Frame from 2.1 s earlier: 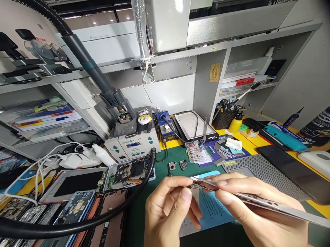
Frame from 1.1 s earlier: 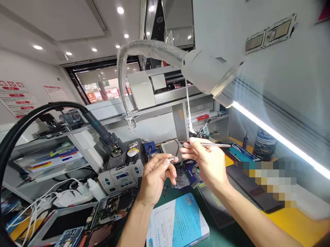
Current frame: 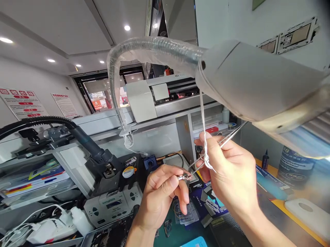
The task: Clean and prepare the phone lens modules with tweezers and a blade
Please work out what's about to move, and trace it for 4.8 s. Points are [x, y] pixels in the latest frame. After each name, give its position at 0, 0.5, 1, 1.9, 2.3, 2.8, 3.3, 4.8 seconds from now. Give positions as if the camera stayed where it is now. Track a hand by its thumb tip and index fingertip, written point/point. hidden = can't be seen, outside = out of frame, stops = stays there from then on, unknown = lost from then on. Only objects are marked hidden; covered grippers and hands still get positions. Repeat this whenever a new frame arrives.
small phone camera module: [185, 177] [187, 183] [190, 179] [192, 174] stops
perforated steel tweezers: [218, 146] [224, 151] [228, 151] [229, 145] [227, 145] [227, 146] [226, 146] hidden
left hand: [178, 177]/[184, 175] [178, 181]/[187, 180] [180, 177]/[190, 175] [183, 170]/[194, 174] [185, 170]/[196, 176] [185, 172]/[194, 175] [187, 176]/[193, 175] [186, 176]/[193, 176]
right hand: [201, 132]/[197, 146] [198, 137]/[201, 165] [205, 132]/[208, 163] [201, 134]/[201, 155] [197, 138]/[204, 156] [199, 141]/[200, 156] [199, 143]/[202, 159] unknown

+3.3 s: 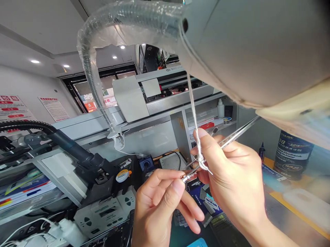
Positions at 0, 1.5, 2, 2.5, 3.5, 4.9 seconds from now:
small phone camera module: [188, 177] [188, 177] [188, 177] [171, 170] [179, 174] [184, 193]
perforated steel tweezers: [223, 143] hidden hidden hidden [229, 150] [225, 149]
left hand: [181, 180]/[188, 178] [180, 180]/[187, 178] [180, 183]/[186, 178] [164, 174]/[170, 172] [172, 178]/[177, 175] [173, 185]/[188, 179]

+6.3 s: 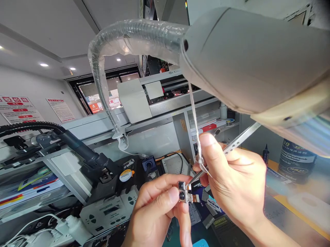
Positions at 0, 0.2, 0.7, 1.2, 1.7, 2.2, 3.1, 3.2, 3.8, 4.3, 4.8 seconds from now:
small phone camera module: [185, 193] [184, 192] [185, 193] [183, 194] [181, 194] [180, 188] stops
perforated steel tweezers: [225, 152] [225, 152] [225, 152] [223, 153] [219, 152] [207, 150] [200, 147] stops
left hand: [174, 189]/[189, 178] [174, 187]/[189, 175] [176, 185]/[187, 202] [176, 185]/[188, 193] [176, 183]/[184, 193] [178, 180]/[183, 183] [179, 180]/[184, 182] [179, 180]/[184, 181] [180, 181]/[186, 182] [180, 180]/[185, 183] [181, 180]/[186, 188]
right hand: [197, 135]/[201, 175] [196, 136]/[200, 176] [195, 136]/[201, 174] [194, 135]/[198, 176] [188, 135]/[198, 175] [177, 143]/[193, 172] [178, 143]/[188, 168] [177, 143]/[188, 170] [176, 145]/[191, 175] [174, 146]/[190, 172] [176, 142]/[190, 171]

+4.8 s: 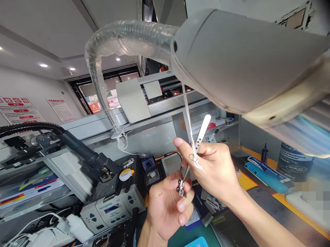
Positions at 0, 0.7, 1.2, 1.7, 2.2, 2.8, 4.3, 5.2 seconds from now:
left hand: [179, 179]/[184, 186] [178, 180]/[184, 183] [178, 180]/[182, 179] [179, 180]/[184, 175] [180, 180]/[183, 175] [179, 180]/[183, 176] [180, 180]/[187, 182] [180, 180]/[186, 176]
right hand: [173, 141]/[187, 170] [173, 144]/[188, 171] [171, 143]/[188, 171] [170, 144]/[194, 172] [170, 147]/[192, 171] [172, 146]/[192, 172] [170, 152]/[193, 171] [170, 154]/[193, 171]

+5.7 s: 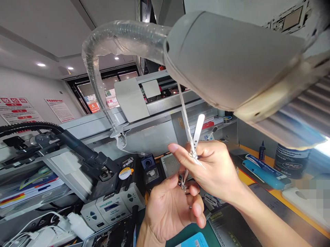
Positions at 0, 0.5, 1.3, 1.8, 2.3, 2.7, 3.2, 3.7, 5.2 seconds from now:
small phone camera module: [182, 183] [183, 186] [176, 184] [177, 183] [182, 178] [181, 178] [181, 178] [181, 176] [180, 172]
perforated steel tweezers: [193, 147] [193, 147] [195, 146] [197, 146] [203, 141] [201, 140] [197, 143] [198, 143] [195, 144]
left hand: [180, 176]/[190, 178] [178, 177]/[185, 181] [176, 177]/[181, 186] [180, 177]/[179, 186] [182, 176]/[184, 182] [181, 175]/[184, 179] [180, 175]/[185, 177] [179, 172]/[183, 176] [176, 169]/[179, 173]
right hand: [168, 151]/[190, 169] [168, 152]/[194, 169] [166, 143]/[183, 170] [167, 144]/[183, 167] [181, 135]/[189, 161] [180, 137]/[186, 160] [177, 136]/[186, 162] [179, 130]/[188, 156] [179, 124]/[186, 154]

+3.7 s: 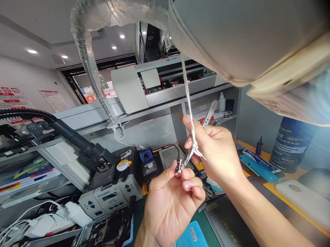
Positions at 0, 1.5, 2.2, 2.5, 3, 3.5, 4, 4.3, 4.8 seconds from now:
small phone camera module: [180, 167] [178, 164] [178, 163] [177, 163] [173, 162] [172, 162] [172, 162] [170, 162] [168, 163]
left hand: [179, 164]/[182, 167] [175, 161]/[178, 164] [175, 161]/[178, 164] [173, 160]/[174, 166] [170, 160]/[172, 164] [170, 160]/[170, 165] [169, 160]/[170, 165] [167, 161]/[169, 165] [166, 161]/[168, 166]
right hand: [180, 120]/[188, 147] [180, 114]/[186, 146] [177, 117]/[185, 147] [181, 116]/[186, 144] [175, 121]/[181, 149] [172, 127]/[181, 150] [172, 136]/[183, 153] [174, 140]/[182, 159] [177, 140]/[178, 156]

